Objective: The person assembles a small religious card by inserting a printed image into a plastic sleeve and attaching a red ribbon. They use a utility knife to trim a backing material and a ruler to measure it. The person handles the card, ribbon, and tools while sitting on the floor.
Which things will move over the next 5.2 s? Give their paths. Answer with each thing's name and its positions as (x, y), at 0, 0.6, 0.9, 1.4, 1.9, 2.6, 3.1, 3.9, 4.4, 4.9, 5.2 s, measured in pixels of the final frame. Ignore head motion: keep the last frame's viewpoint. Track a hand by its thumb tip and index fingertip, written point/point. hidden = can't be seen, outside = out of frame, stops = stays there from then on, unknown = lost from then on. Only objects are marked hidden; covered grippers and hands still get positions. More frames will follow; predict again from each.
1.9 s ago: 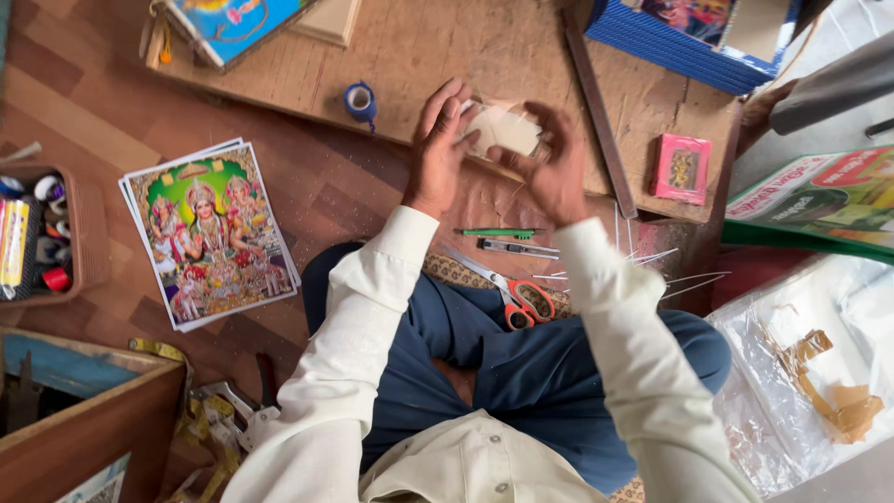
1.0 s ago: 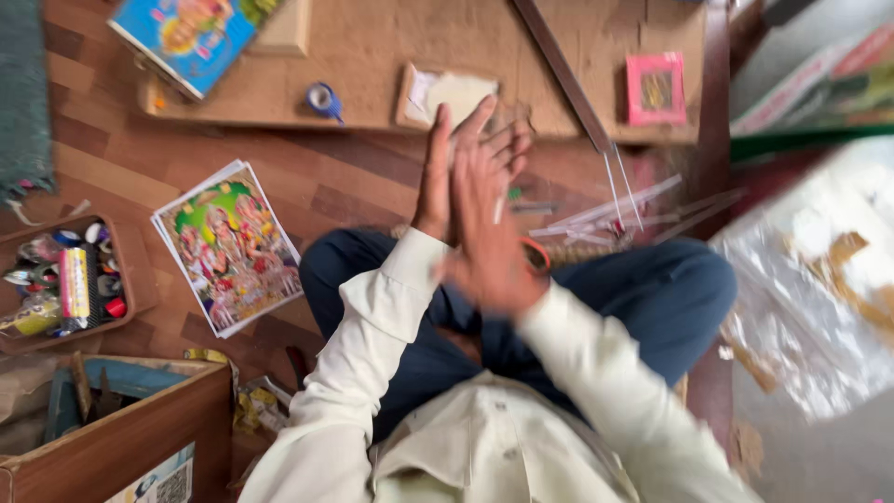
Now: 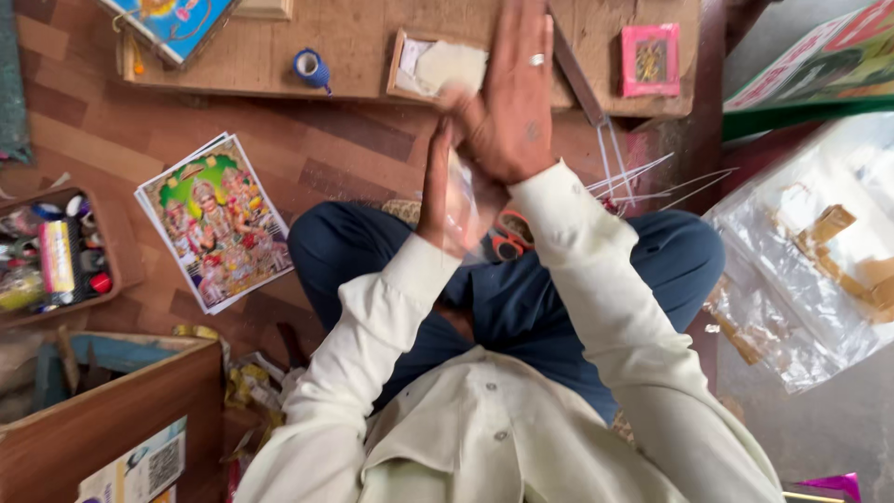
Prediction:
clear glass pane: (472, 203) (437, 159) (426, 141) (446, 141) (479, 133) (472, 172) (458, 181) (491, 222) (469, 205) (414, 115) (442, 79)
left hand: (437, 126)/(499, 107) (388, 104)/(448, 71) (347, 88)/(435, 54) (420, 99)/(468, 56) (472, 93)/(519, 64) (465, 116)/(509, 93) (448, 112)/(490, 80) (486, 147)/(520, 101) (427, 159)/(475, 162) (355, 85)/(399, 69) (421, 96)/(389, 50)
right hand: (443, 110)/(503, 28) (406, 225)/(448, 125) (484, 220)/(481, 197) (417, 273)/(445, 169) (445, 235)/(485, 145) (455, 197)/(512, 114) (442, 225)/(506, 121) (436, 200)/(502, 80) (431, 168)/(482, 86) (477, 167)/(476, 149) (485, 93)/(484, 91)

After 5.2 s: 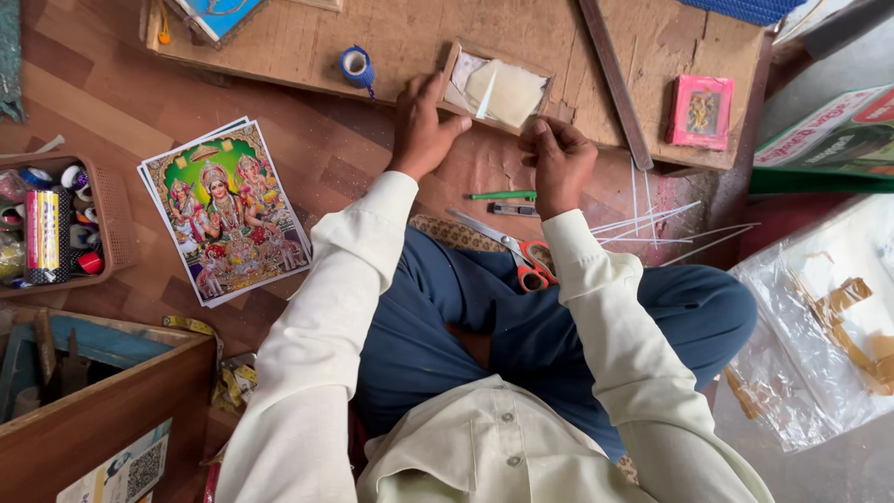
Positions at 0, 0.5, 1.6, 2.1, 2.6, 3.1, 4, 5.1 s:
clear glass pane: (492, 98) (500, 93) (503, 98) (503, 95) (520, 106) stops
small wooden frame: (494, 89) (501, 88) (505, 92) (505, 91) (528, 98) stops
small deity picture card: outside outside outside outside outside outside outside (708, 18)
left hand: (470, 113)/(445, 61) (454, 117)/(454, 102) (461, 137)/(466, 73) (461, 138)/(466, 74) (480, 128)/(468, 49) (474, 59)/(458, 24) outside unknown
right hand: (538, 121)/(535, 118) (538, 130)/(540, 118) (554, 124)/(554, 112) (552, 127)/(551, 115) (699, 6)/outside outside (718, 16)/(711, 13) (733, 63)/(731, 56)

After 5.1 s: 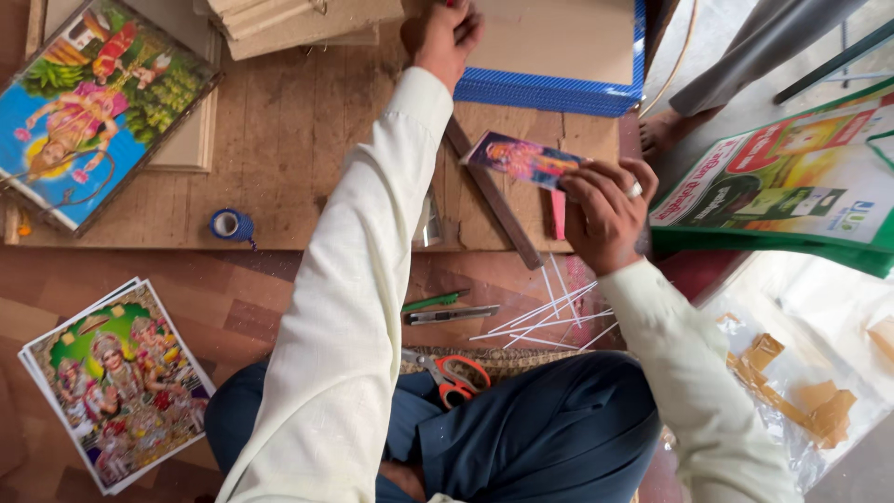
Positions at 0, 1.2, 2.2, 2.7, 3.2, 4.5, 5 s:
small deity picture card: (528, 162) (413, 214) (393, 218) (393, 216) (389, 199) (650, 433) (636, 450)
right hand: (573, 184)/(567, 182) (471, 232)/(484, 238) (437, 210)/(443, 215) (436, 210)/(444, 215) (434, 204)/(450, 207) (592, 471)/(646, 399) (624, 382)/(675, 348)

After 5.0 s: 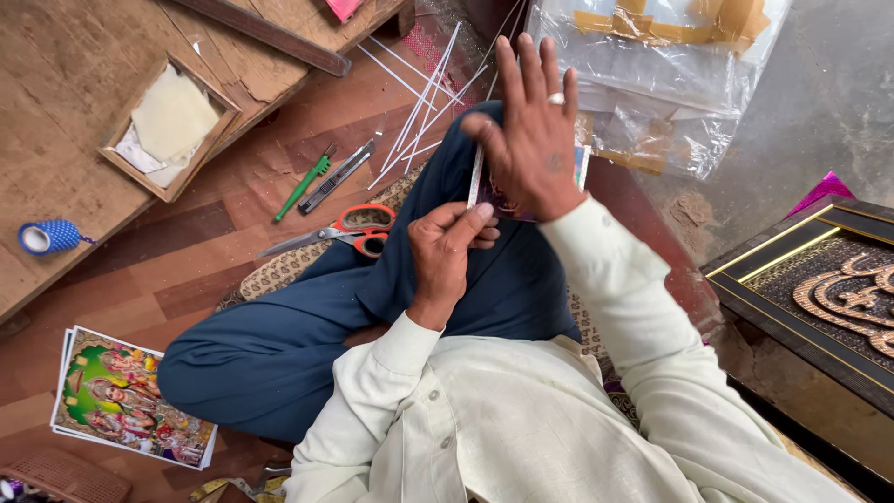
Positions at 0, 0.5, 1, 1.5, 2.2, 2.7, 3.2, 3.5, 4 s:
small deity picture card: (528, 182) (548, 171) (540, 154) (493, 164) (488, 157) (490, 171) (412, 105) outside outside
pink checked cloth: hidden hidden hidden hidden (526, 9) outside outside outside outside
left hand: (482, 209)/(488, 214) (485, 206)/(484, 212) (472, 202)/(474, 207) (452, 211)/(448, 220) (453, 213)/(451, 225) (442, 214)/(442, 209) (371, 161)/(368, 147) (419, 19)/outside (416, 17)/outside
right hand: (465, 125)/(505, 50) (446, 137)/(479, 63) (434, 137)/(452, 61) (520, 40)/outside (538, 41)/outside outside unknown

